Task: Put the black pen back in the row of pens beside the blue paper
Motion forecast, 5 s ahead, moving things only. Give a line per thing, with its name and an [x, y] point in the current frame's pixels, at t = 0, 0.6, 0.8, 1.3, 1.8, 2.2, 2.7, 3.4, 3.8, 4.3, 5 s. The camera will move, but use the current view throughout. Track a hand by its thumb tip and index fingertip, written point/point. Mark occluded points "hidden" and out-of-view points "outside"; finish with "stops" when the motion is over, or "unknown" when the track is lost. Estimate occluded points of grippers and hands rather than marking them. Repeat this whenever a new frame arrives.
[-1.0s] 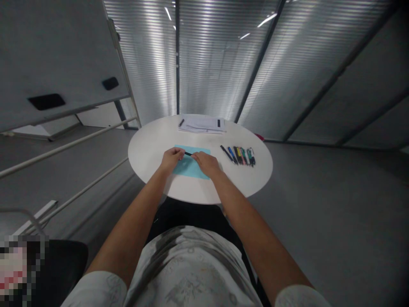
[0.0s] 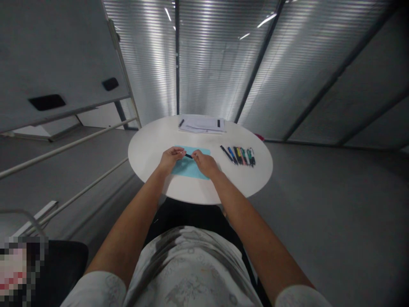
white pen with black grip: [192, 157] [194, 157] [193, 157] [191, 156] [193, 156] [192, 156] [192, 155] [191, 153] [191, 153] [204, 151] [209, 152]
left hand: [186, 154]/[183, 151] [184, 156]/[183, 150] [184, 154]/[183, 149] [185, 154]/[182, 150] [183, 153]/[180, 149] [182, 153]/[178, 149] [181, 151]/[178, 148] [180, 149]/[177, 146] [180, 148]/[178, 145] [180, 154]/[179, 148] [178, 155]/[178, 150]
right hand: [192, 157]/[193, 157] [191, 158]/[191, 157] [190, 159]/[192, 156] [192, 157]/[192, 160] [191, 157]/[192, 156] [191, 157]/[193, 155] [191, 156]/[193, 156] [193, 155]/[190, 154] [194, 154]/[193, 151] [218, 141]/[211, 147] [228, 141]/[218, 149]

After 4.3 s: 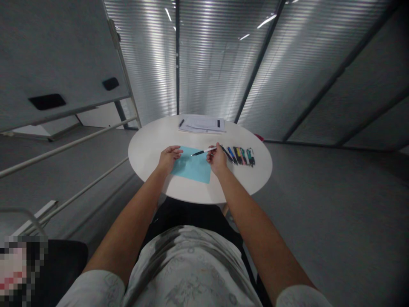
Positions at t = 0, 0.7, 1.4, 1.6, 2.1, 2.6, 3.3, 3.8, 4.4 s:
white pen with black grip: [204, 151] [210, 152] [206, 153] [205, 150] [204, 153] [213, 151] [210, 148] [211, 149] [216, 145]
right hand: [218, 141]/[211, 147] [228, 141]/[218, 149] [221, 141]/[207, 146] [207, 143]/[204, 150] [199, 153]/[195, 159] [210, 148]/[205, 149] [223, 141]/[209, 145] [226, 140]/[214, 150] [213, 143]/[217, 139]

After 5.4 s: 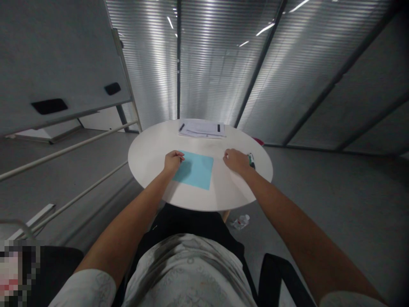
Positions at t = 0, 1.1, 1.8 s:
right hand: [226, 156]/[226, 156] [208, 175]/[211, 163] unknown

